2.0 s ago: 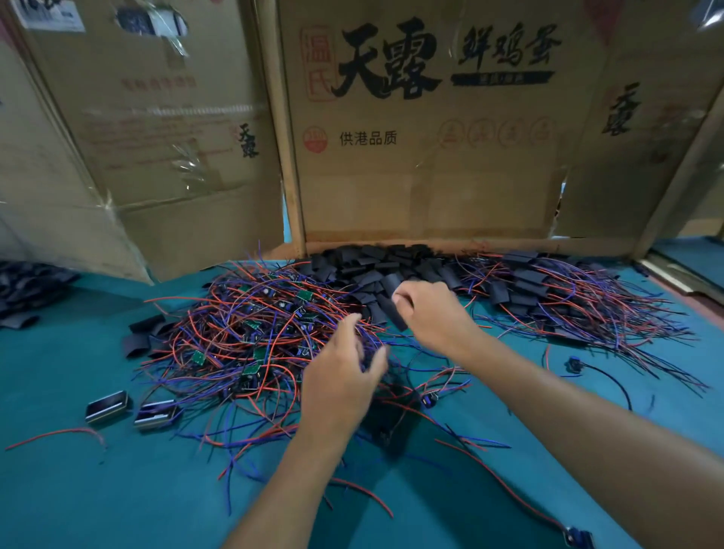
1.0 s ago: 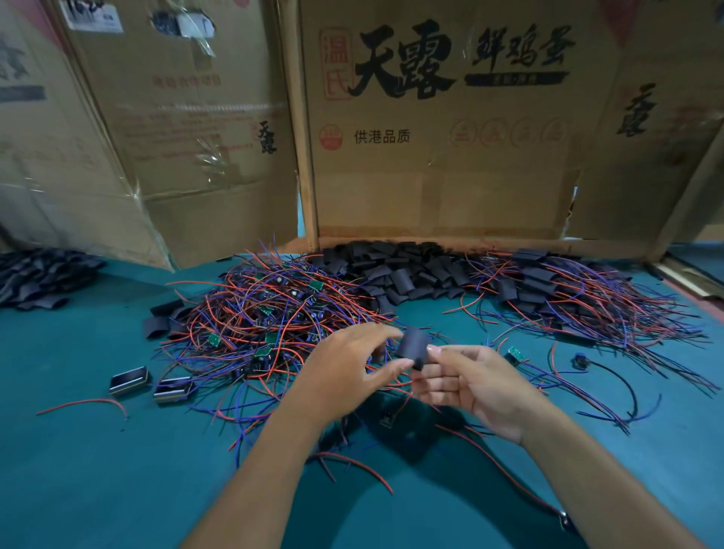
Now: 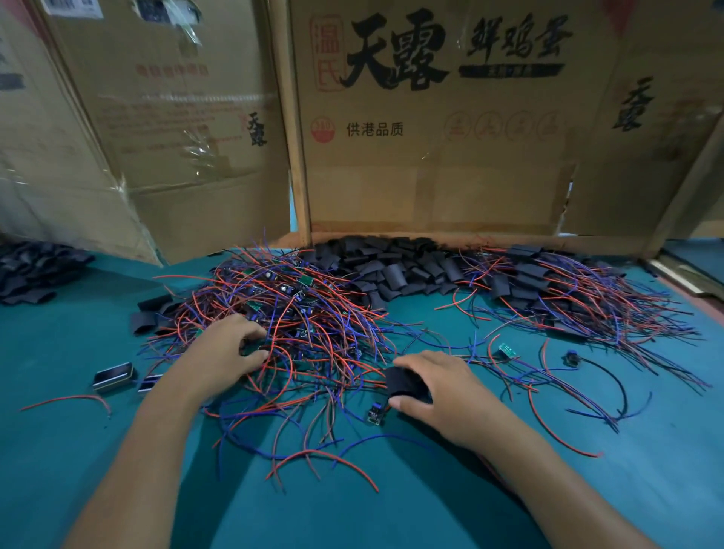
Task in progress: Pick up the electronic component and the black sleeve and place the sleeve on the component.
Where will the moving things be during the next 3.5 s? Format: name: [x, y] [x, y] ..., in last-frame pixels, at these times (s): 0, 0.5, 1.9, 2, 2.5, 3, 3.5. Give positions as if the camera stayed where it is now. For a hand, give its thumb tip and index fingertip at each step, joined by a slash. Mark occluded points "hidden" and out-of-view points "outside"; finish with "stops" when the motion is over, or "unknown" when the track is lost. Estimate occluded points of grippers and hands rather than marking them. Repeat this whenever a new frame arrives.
black sleeve: [405, 384] [428, 361] [391, 409] [378, 408] [372, 393] [368, 395] [365, 395]
small circuit board with wires: hidden [249, 335] [267, 286] stops
left hand: [264, 352]/[264, 340] [260, 337]/[262, 326] [261, 282]/[277, 283] [260, 282]/[278, 277] [257, 279]/[277, 285] [261, 280]/[282, 311] [261, 279]/[281, 310]
right hand: [387, 395]/[390, 357] [406, 354]/[410, 347] [366, 413]/[352, 407] [357, 421]/[341, 407] [341, 411]/[355, 397] [341, 420]/[340, 387] [340, 421]/[339, 387]

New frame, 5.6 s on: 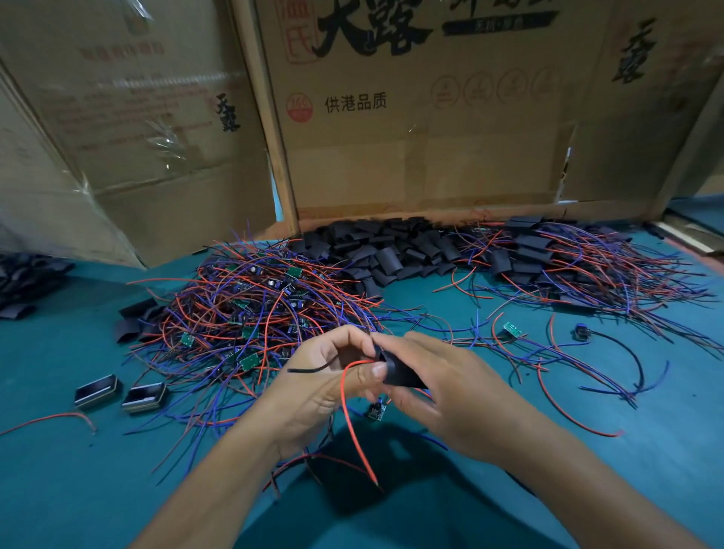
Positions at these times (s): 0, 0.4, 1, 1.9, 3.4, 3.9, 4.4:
black sleeve: [400, 370] [396, 377] [447, 287] hidden hidden hidden hidden
small circuit board with wires: [379, 362] [380, 371] [441, 285] hidden hidden hidden hidden
black sleeve: hidden hidden hidden [418, 249] [429, 321] [433, 315] [434, 311]
small circuit board with wires: hidden hidden hidden hidden [293, 275] [310, 239] [344, 276]
right hand: [379, 386]/[367, 337] [388, 390]/[358, 340] [445, 287]/[438, 287] [421, 253]/[422, 249] [420, 311]/[407, 317] [429, 306]/[415, 314] [431, 305]/[422, 306]

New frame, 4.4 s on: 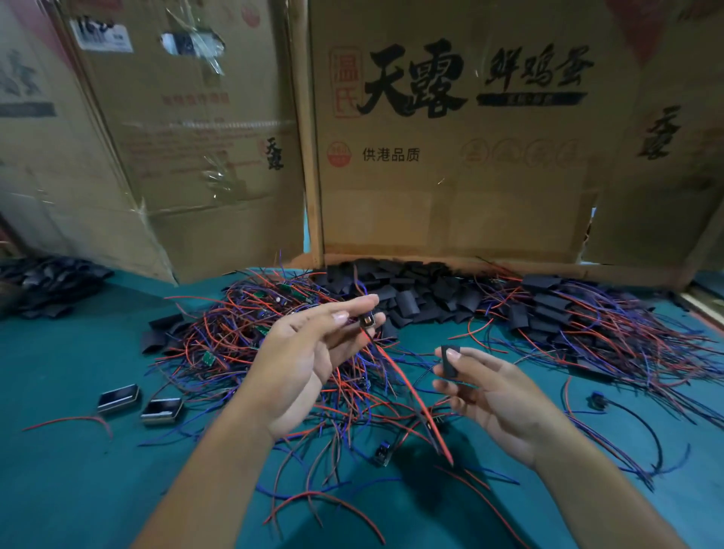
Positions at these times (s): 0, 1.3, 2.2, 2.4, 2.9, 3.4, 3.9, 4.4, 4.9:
black sleeve: [449, 362] [416, 382] [419, 373] [434, 360] [444, 353] [440, 359] [438, 360] [440, 364] [544, 231]
small circuit board with wires: [366, 320] [299, 296] [359, 319] [406, 336] [426, 339] [428, 350] [429, 353] [433, 361] [541, 230]
left hand: [347, 317]/[370, 307] [303, 307]/[295, 285] [346, 323]/[360, 305] [388, 338]/[407, 317] [415, 355]/[403, 306] [409, 351]/[410, 314] [415, 344]/[416, 324] [424, 365]/[410, 316] [346, 336]/[338, 337]
right hand: [447, 356]/[437, 356] [405, 398]/[403, 365] [405, 383]/[413, 356] [420, 368]/[423, 341] [430, 359]/[442, 333] [428, 367]/[434, 338] [429, 370]/[434, 337] [436, 370]/[434, 357] [553, 235]/[561, 236]

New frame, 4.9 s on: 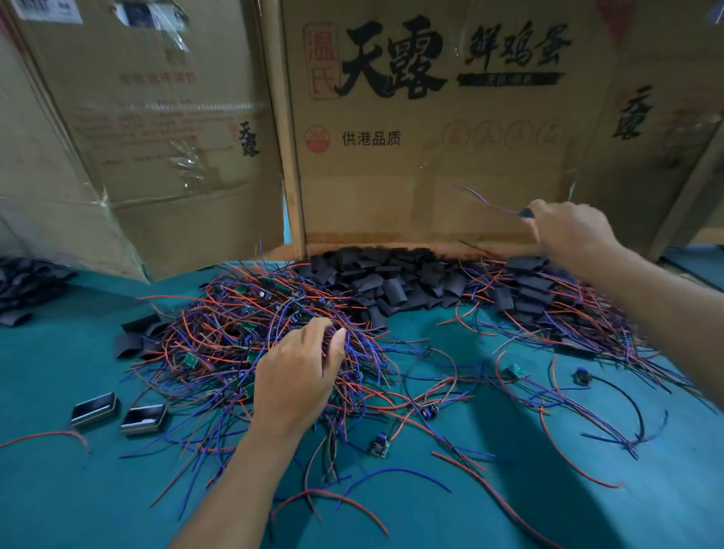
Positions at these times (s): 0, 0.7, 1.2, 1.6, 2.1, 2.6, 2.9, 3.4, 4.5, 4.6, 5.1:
black sleeve: hidden [435, 283] [396, 351] [416, 374] [422, 375] [420, 381] [423, 376] [420, 383] [352, 457] [354, 448] [363, 442]
small circuit board with wires: hidden hidden hidden hidden hidden [251, 380] [259, 331] [285, 292] [258, 312] [259, 312] [268, 309]
left hand: [338, 330]/[329, 331] [328, 340]/[321, 361] [410, 370]/[393, 330] [433, 386]/[416, 344] [262, 353]/[258, 364] [268, 385]/[250, 377] [282, 329]/[269, 335] [278, 290]/[299, 275] [258, 293]/[277, 288] [261, 293]/[279, 287] [271, 291]/[287, 286]
right hand: [537, 218]/[545, 218] [429, 289]/[437, 286] [393, 341]/[402, 365] [422, 367]/[391, 390] [424, 368]/[397, 383] [422, 372]/[394, 389] [426, 369]/[398, 387] [411, 382]/[412, 387] [356, 475]/[342, 453] [357, 468]/[343, 442] [363, 451]/[345, 438]

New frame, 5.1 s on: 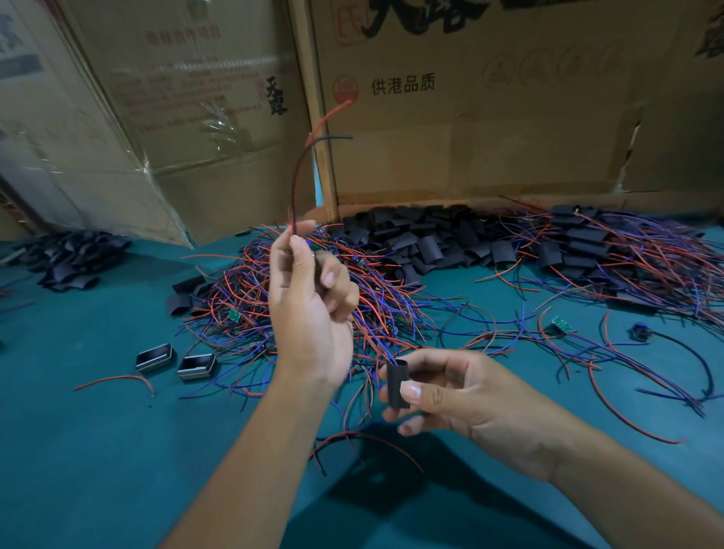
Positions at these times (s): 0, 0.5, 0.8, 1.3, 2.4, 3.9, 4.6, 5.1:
black sleeve: [398, 384] [431, 334] [448, 324] [442, 328] [456, 316] [474, 314] [474, 316] [600, 158]
small circuit board with wires: [301, 256] [412, 284] [434, 293] [433, 306] [431, 314] [455, 311] [455, 311] [589, 161]
left hand: [303, 238]/[319, 232] [407, 275]/[433, 275] [433, 287]/[439, 285] [445, 299]/[426, 301] [426, 307]/[417, 311] [442, 296]/[439, 299] [438, 291]/[432, 304] [390, 299]/[376, 326]
right hand: [399, 390]/[381, 381] [434, 338]/[420, 335] [454, 324]/[424, 326] [446, 332]/[428, 332] [447, 334]/[452, 305] [456, 318]/[455, 326] [460, 320]/[458, 311] [586, 166]/[599, 161]

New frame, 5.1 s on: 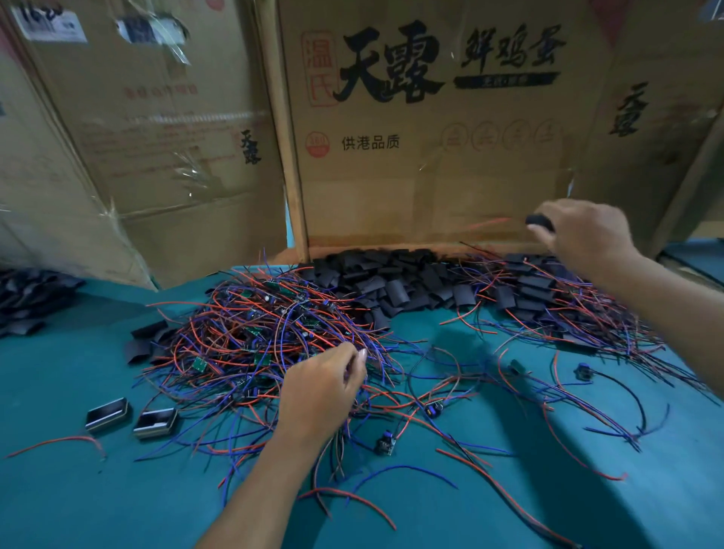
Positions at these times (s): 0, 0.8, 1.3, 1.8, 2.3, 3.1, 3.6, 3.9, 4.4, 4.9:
black sleeve: [540, 222] [552, 252] [559, 272] stops
black sleeve: [464, 295] [461, 291] [430, 384] [420, 391] [422, 398] [451, 366] [482, 348] [465, 366] [447, 370] [444, 380]
small circuit board with wires: hidden hidden hidden hidden hidden [305, 271] [326, 337] [296, 331] [306, 332] [313, 338]
left hand: [360, 349]/[347, 375] [342, 347]/[335, 371] [448, 408]/[423, 371] [430, 385]/[425, 390] [421, 376]/[403, 393] [312, 276]/[305, 274] [326, 311]/[335, 324] [287, 305]/[307, 318] [298, 309]/[315, 321] [306, 312]/[323, 326]
right hand: [530, 225]/[540, 221] [459, 295]/[465, 285] [431, 377]/[446, 385] [431, 391]/[423, 380] [412, 422]/[415, 407] [439, 384]/[436, 368] [469, 367]/[466, 345] [459, 384]/[449, 351] [445, 388]/[434, 351] [448, 394]/[426, 354]

